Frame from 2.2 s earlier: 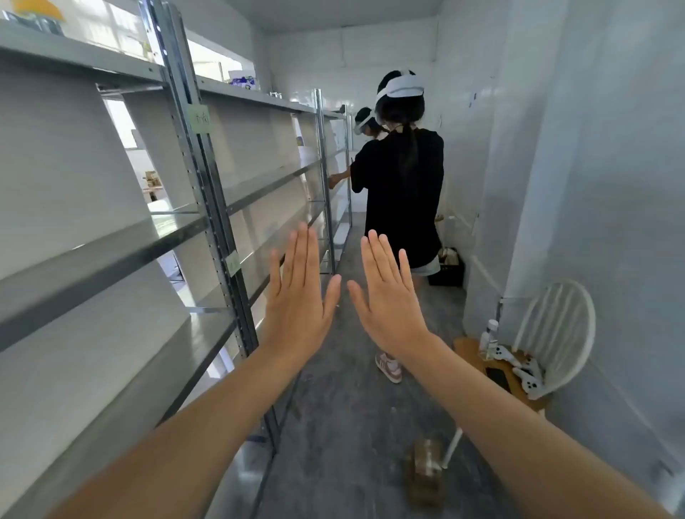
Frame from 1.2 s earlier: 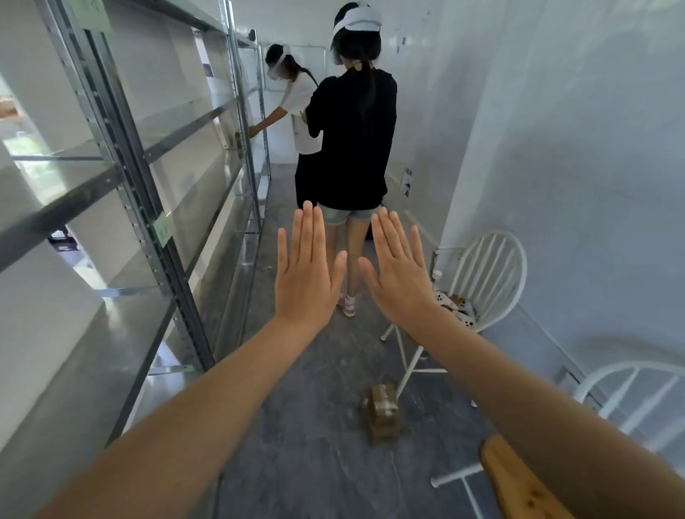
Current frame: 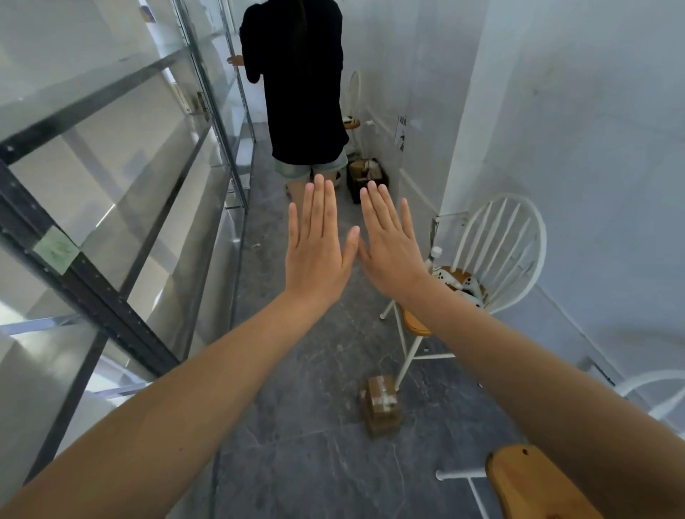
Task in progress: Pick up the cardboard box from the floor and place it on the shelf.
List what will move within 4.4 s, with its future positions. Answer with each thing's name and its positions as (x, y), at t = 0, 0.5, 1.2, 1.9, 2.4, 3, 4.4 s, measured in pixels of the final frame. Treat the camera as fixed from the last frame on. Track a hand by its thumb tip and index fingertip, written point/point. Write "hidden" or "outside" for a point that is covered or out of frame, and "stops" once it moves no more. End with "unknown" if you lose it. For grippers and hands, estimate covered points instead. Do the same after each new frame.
taped cardboard box with green note: (382, 397) (382, 397) (382, 397) (382, 397) (382, 397) (382, 394) (334, 380)
left hand: (351, 226)/(324, 185) (391, 229)/(366, 194) (386, 189)/(363, 155) (377, 249)/(363, 227) (376, 325)/(361, 313) (375, 388)/(367, 381) (314, 378)/(325, 385)
right hand: (357, 230)/(370, 189) (392, 234)/(402, 202) (378, 208)/(380, 173) (381, 253)/(390, 233) (386, 320)/(392, 305) (387, 387)/(394, 380) (346, 354)/(345, 367)

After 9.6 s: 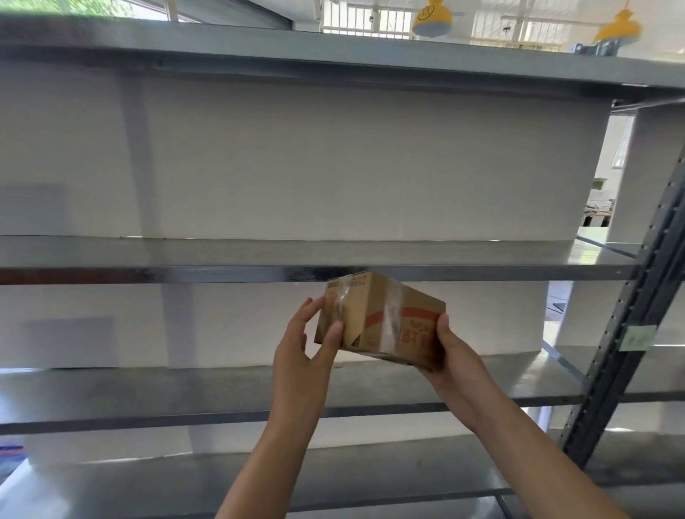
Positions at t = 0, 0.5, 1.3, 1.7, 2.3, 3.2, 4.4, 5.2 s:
taped cardboard box with green note: (381, 321) (379, 315) (397, 309) (418, 319) (401, 316) (362, 287) (127, 391) outside
left hand: (343, 325)/(329, 299) (376, 332)/(367, 325) (401, 373)/(357, 308) (379, 351)/(367, 321) (413, 372)/(349, 294) (292, 321)/(306, 313) outside unknown
right hand: (442, 316)/(410, 317) (430, 302)/(404, 306) (433, 300)/(415, 283) (449, 305)/(437, 279) (469, 271)/(429, 288) (407, 272)/(383, 267) (206, 320)/(163, 341) outside

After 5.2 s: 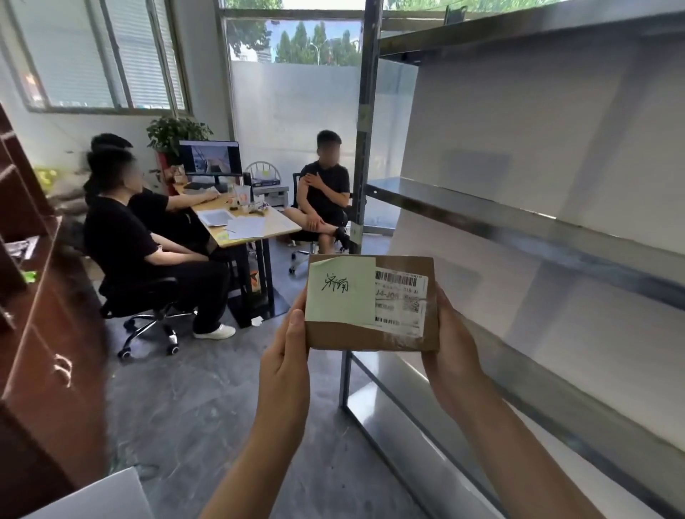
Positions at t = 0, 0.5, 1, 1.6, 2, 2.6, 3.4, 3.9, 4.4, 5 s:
taped cardboard box with green note: (371, 303) (371, 276) (385, 250) (353, 250) (306, 239) (296, 233) (340, 223) (357, 227) (367, 228) (376, 246)
left hand: (298, 314)/(313, 283) (322, 279)/(329, 259) (352, 254)/(356, 237) (323, 249)/(326, 236) (268, 239)/(276, 225) (264, 235)/(272, 227) (313, 227)/(322, 223) (331, 235)/(340, 229) (350, 237)/(359, 236) (367, 255)/(375, 251)
right hand: (429, 283)/(395, 283) (416, 259)/(389, 259) (420, 233)/(402, 233) (385, 237)/(367, 238) (338, 231)/(324, 230) (329, 229)/(318, 230) (367, 220)/(352, 223) (384, 229)/(373, 232) (397, 243)/(390, 246) (409, 279)/(406, 280)

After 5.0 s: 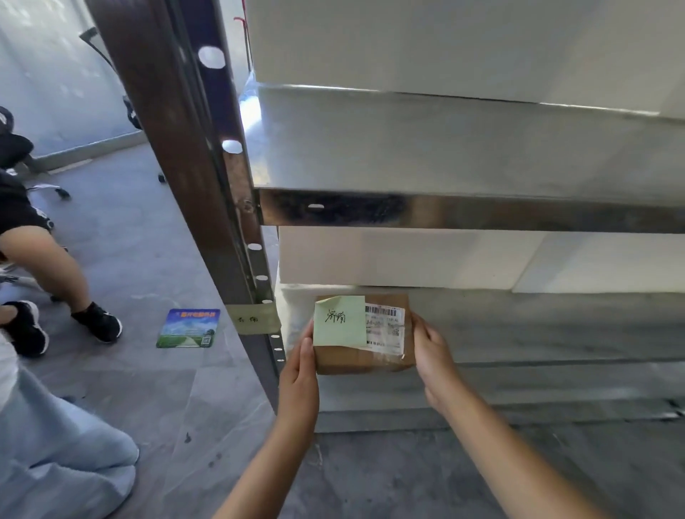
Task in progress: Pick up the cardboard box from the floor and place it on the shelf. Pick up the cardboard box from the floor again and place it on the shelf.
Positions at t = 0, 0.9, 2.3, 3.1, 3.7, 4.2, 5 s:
taped cardboard box with green note: (364, 333) (361, 319) (563, 408) hidden hidden hidden hidden
left hand: (308, 336)/(317, 315) (310, 316)/(322, 307) outside outside outside outside outside
right hand: (412, 317)/(394, 315) (406, 309)/(386, 313) outside unknown

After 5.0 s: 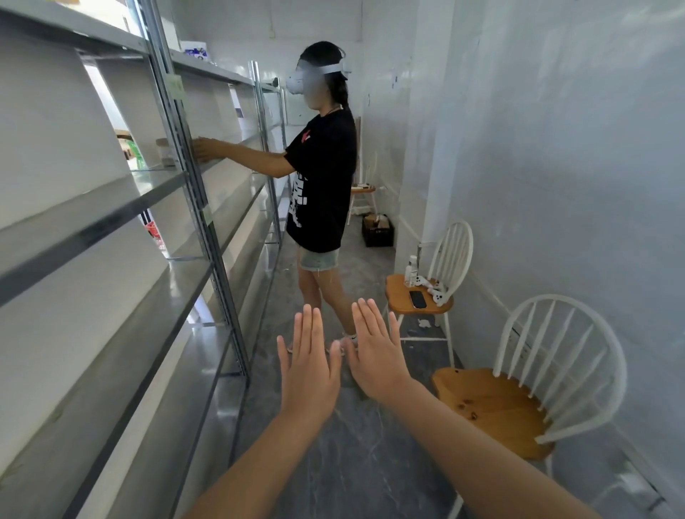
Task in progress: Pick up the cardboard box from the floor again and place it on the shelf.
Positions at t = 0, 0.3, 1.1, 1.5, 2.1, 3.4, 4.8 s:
left hand: (331, 339)/(310, 307) (354, 317)/(334, 285) (382, 307)/(364, 279) (357, 290)/(341, 265) (326, 287)/(314, 266) (361, 261)/(349, 243) (348, 237)/(340, 225)
right hand: (348, 332)/(358, 298) (371, 311)/(380, 281) (390, 298)/(399, 273) (372, 281)/(383, 259) (339, 283)/(353, 264) (367, 260)/(378, 246) (353, 239)/(363, 228)

